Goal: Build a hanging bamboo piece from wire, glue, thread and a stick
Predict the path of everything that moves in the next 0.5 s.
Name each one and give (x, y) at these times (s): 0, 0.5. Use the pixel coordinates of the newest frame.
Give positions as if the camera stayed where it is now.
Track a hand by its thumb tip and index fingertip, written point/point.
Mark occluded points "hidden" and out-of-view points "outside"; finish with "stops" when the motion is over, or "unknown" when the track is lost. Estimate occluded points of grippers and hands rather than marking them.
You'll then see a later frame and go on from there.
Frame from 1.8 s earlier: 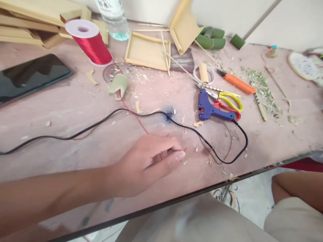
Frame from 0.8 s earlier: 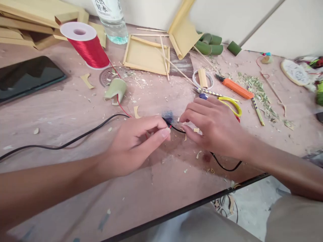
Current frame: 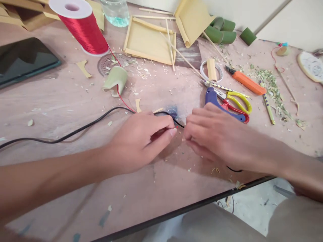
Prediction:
tiny wooden stick piece: (183, 140) (182, 150)
left hand: (174, 129)/(165, 141) (175, 143)/(178, 147)
right hand: (186, 136)/(191, 140) (227, 119)/(224, 117)

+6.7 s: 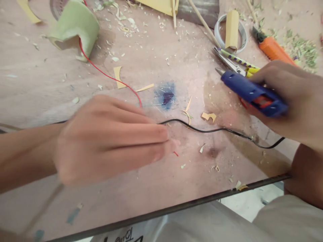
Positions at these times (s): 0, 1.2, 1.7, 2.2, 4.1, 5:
blue hot glue gun: (252, 93) (237, 101) stops
red thread: hidden (138, 113) (145, 117) (143, 112) (123, 87) (125, 84)
right hand: (244, 104)/(246, 93) (210, 181)/(199, 187) (195, 184)/(197, 182) (194, 166)/(194, 175) (185, 151)/(185, 159) (183, 145)/(185, 152)

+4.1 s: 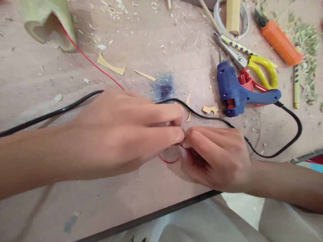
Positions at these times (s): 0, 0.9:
left hand: (163, 135)/(168, 141) (183, 125)/(176, 138)
right hand: (187, 147)/(187, 155) (184, 142)/(186, 149)

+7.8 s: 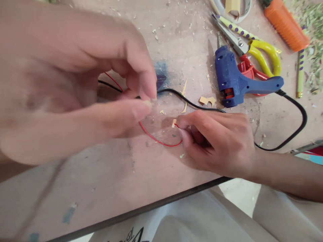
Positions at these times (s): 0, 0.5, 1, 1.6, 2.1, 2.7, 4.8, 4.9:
red thread: (145, 132) (141, 125) (141, 124) (93, 65) hidden hidden hidden (111, 84)
tiny wooden stick piece: (174, 124) (174, 124) (174, 124) (173, 130) (184, 143) (186, 150) hidden (209, 128)
right hand: (186, 130)/(183, 134) (186, 131)/(183, 134) (183, 129)/(182, 132) (187, 131)/(186, 137) (194, 148)/(185, 146) (195, 160)/(188, 157) unknown

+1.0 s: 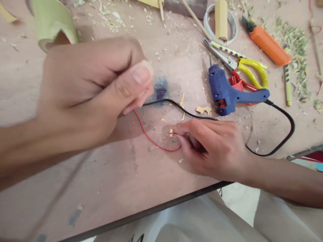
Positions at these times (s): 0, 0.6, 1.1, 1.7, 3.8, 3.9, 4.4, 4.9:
red thread: (144, 130) (108, 84) (98, 76) (90, 72) hidden (122, 99) (117, 96) (118, 97)
tiny wooden stick piece: (171, 133) (172, 136) (182, 148) (184, 154) hidden (205, 135) (191, 137) (191, 147)
left hand: (153, 76)/(136, 108) (173, 132)/(167, 136) (180, 144)/(178, 148) (177, 146)/(181, 154) unknown
right hand: (181, 135)/(180, 138) (185, 137)/(184, 143) (189, 151)/(183, 151) (190, 161)/(185, 160) unknown

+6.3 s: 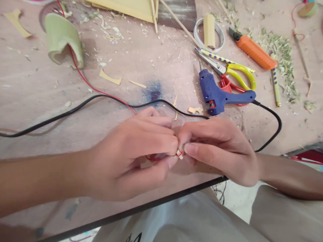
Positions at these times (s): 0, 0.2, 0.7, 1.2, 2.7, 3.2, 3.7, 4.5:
red thread: (121, 101) (121, 101) (121, 101) (122, 101) (172, 136) (160, 137) (101, 89) (99, 88)
tiny wooden stick piece: (180, 155) (179, 154) (178, 154) (176, 154) (182, 134) (179, 132) (176, 136) (175, 139)
left hand: (171, 152)/(167, 172) (170, 152)/(162, 170) (170, 151)/(164, 171) (168, 150)/(172, 168) (174, 152)/(168, 133) unknown
right hand: (183, 162)/(196, 167) (180, 160)/(194, 165) (179, 157)/(192, 166) (181, 154)/(183, 165) (183, 136)/(187, 146) (186, 132)/(183, 142) (185, 146)/(166, 137) unknown

